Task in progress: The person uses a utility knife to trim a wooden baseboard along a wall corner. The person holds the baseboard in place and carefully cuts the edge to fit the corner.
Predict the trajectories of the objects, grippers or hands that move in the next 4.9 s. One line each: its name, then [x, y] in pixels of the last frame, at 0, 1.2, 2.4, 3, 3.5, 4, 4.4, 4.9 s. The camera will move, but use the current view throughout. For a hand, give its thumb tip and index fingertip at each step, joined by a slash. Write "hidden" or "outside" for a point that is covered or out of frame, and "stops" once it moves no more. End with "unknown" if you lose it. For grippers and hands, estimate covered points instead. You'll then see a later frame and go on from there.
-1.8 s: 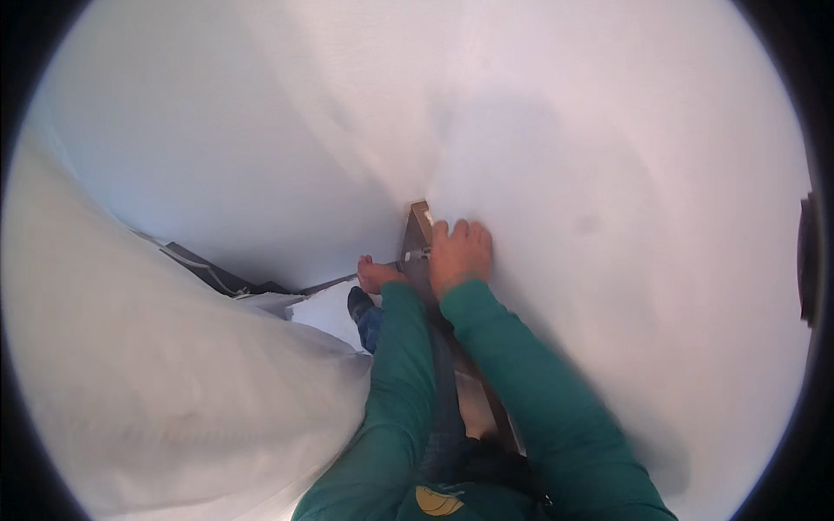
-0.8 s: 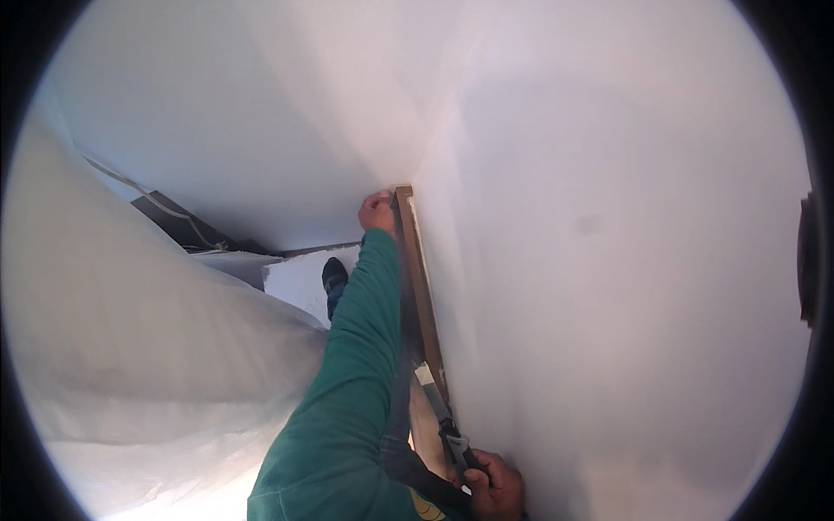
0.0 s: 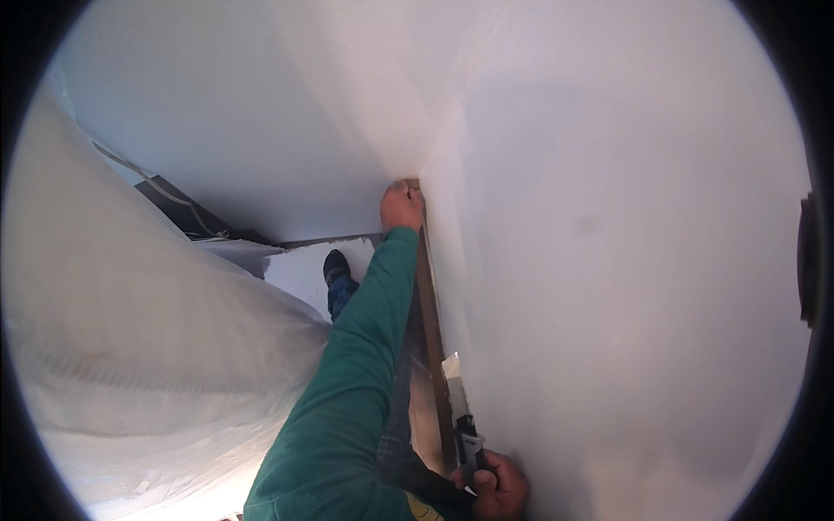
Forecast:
black and grey utility knife: [468, 436] [503, 393] [576, 433] [554, 431] [536, 430] [316, 405] [402, 344] [423, 335]
left hand: [413, 190]/[406, 185] [437, 297]/[438, 282] [328, 455]/[321, 449] [582, 445]/[578, 349] [560, 383]/[559, 324] [198, 327]/[214, 329] [287, 330]/[292, 309] [366, 191]/[353, 187]
right hand: [483, 469]/[467, 459] [511, 434]/[502, 420] [557, 474]/[541, 445] [499, 500]/[494, 473] [512, 457]/[530, 426] [326, 457]/[344, 423] [408, 437]/[430, 373] [417, 393]/[440, 353]

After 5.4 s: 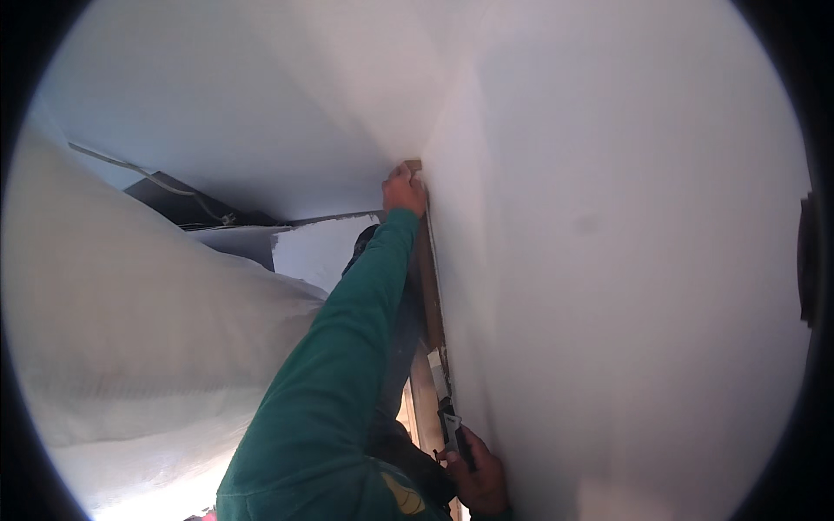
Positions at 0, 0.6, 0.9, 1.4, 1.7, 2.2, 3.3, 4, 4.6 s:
black and grey utility knife: [451, 419] [454, 422] [459, 421] [463, 421] [441, 385] [417, 221] [420, 206] [415, 177] [422, 192]
left hand: [418, 178]/[406, 166] [426, 199]/[409, 176] [426, 185]/[411, 167] [407, 196]/[396, 190] [380, 252]/[378, 248] [388, 213]/[383, 195] [408, 210]/[411, 178] stops
right hand: [452, 455]/[456, 432] [451, 461]/[462, 433] [453, 458]/[465, 432] [454, 461]/[471, 433] [437, 425]/[459, 392] [423, 236]/[430, 222] [425, 223]/[433, 214] [418, 184]/[426, 171] [431, 194]/[434, 190]

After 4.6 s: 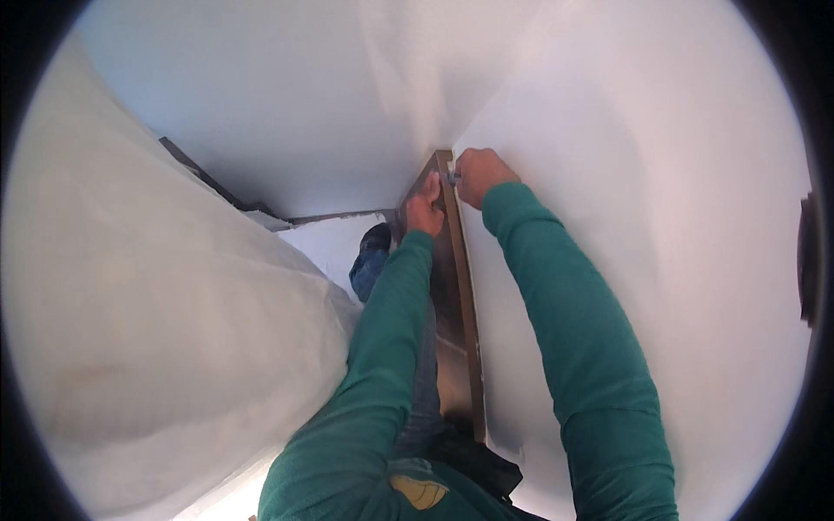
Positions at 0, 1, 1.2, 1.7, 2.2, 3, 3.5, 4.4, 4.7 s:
black and grey utility knife: [455, 178] [456, 181] [457, 191] [454, 196] [457, 190] [459, 200] [458, 189] [456, 201] [462, 196]
right hand: [464, 180]/[466, 177] [464, 181]/[467, 179] [468, 199]/[467, 198] [461, 205]/[464, 205] [472, 197]/[470, 193] [467, 202]/[467, 199] [471, 197]/[470, 193] [467, 210]/[466, 203] [476, 205]/[475, 200]

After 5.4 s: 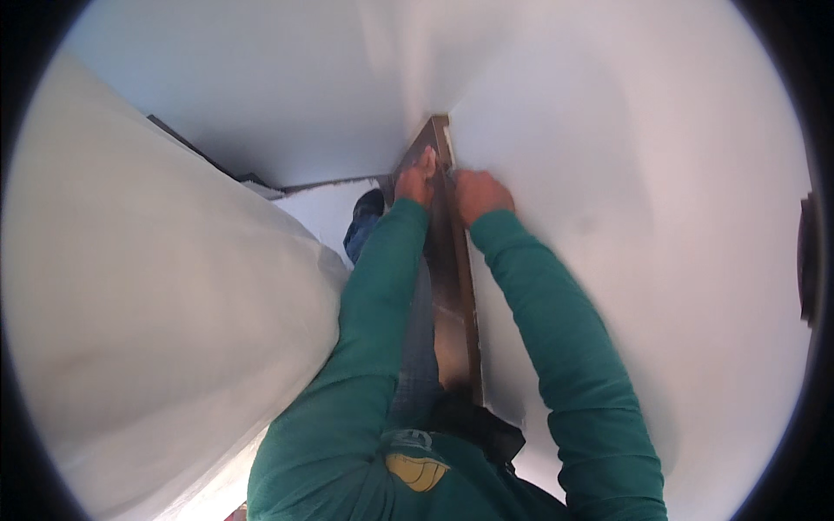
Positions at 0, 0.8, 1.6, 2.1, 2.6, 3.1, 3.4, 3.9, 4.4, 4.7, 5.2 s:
black and grey utility knife: [453, 182] [457, 175] [453, 160] [455, 149] [448, 172] [454, 168] [456, 180] [451, 182] [459, 177] [455, 178] [451, 184]
left hand: [421, 182]/[432, 148] [422, 185]/[438, 157] [420, 177]/[436, 148] [423, 165]/[439, 140] [422, 181]/[436, 156] [424, 186]/[439, 158] [423, 189]/[440, 162] [419, 188]/[438, 160] [424, 194]/[440, 167] stops
right hand: [463, 185]/[464, 186] [470, 184]/[470, 182] [465, 171]/[463, 162] [471, 162]/[471, 159] [464, 183]/[463, 183] [468, 175]/[469, 173] [468, 190]/[469, 193] [463, 200]/[463, 200] [475, 185]/[476, 181] [470, 189]/[471, 189] [466, 197]/[466, 199]

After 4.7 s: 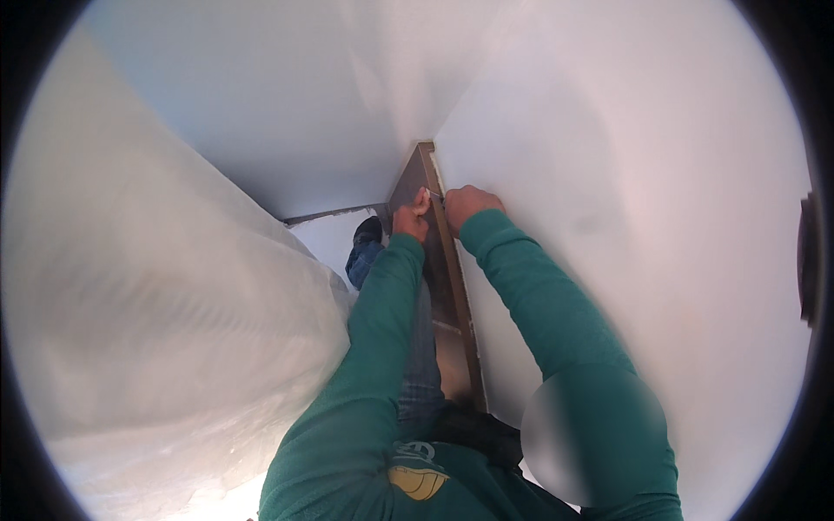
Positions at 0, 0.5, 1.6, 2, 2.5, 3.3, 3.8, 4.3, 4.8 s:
black and grey utility knife: [443, 201] [440, 206] [439, 200] [425, 155] [427, 162] [450, 204] [448, 206] stops
left hand: [418, 217]/[431, 194] [416, 217]/[429, 195] [422, 225]/[422, 195] [439, 218]/[425, 195] [443, 205]/[426, 185] [427, 221]/[424, 194] [425, 224]/[433, 194] [421, 224]/[431, 194] [422, 231]/[434, 200]
right hand: [457, 209]/[458, 210] [454, 217]/[455, 219] [452, 200]/[458, 195] [440, 165]/[438, 161] [441, 171]/[437, 162] [462, 206]/[461, 205] [460, 211]/[462, 207] [458, 226]/[453, 216] [456, 214]/[459, 216]

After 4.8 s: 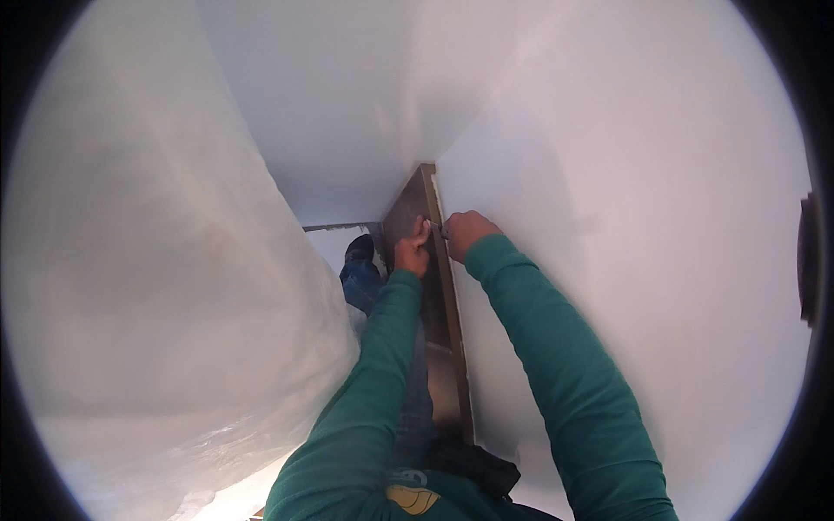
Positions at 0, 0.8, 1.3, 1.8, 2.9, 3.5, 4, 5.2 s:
black and grey utility knife: [444, 231] [440, 239] [445, 243] [442, 245] [445, 250] [443, 254] [446, 251] [449, 258]
left hand: [416, 252]/[430, 222] [411, 251]/[428, 225] [417, 256]/[429, 230] [413, 253]/[430, 231] [419, 260]/[433, 237] [412, 257]/[419, 239] [411, 228]/[421, 216] [424, 236]/[436, 221]
right hand: [454, 236]/[456, 238] [449, 252]/[449, 249] [454, 252]/[454, 247] [451, 256]/[452, 255] [456, 264]/[458, 258] [455, 261]/[456, 263] [445, 271]/[452, 265] [456, 274]/[454, 263]

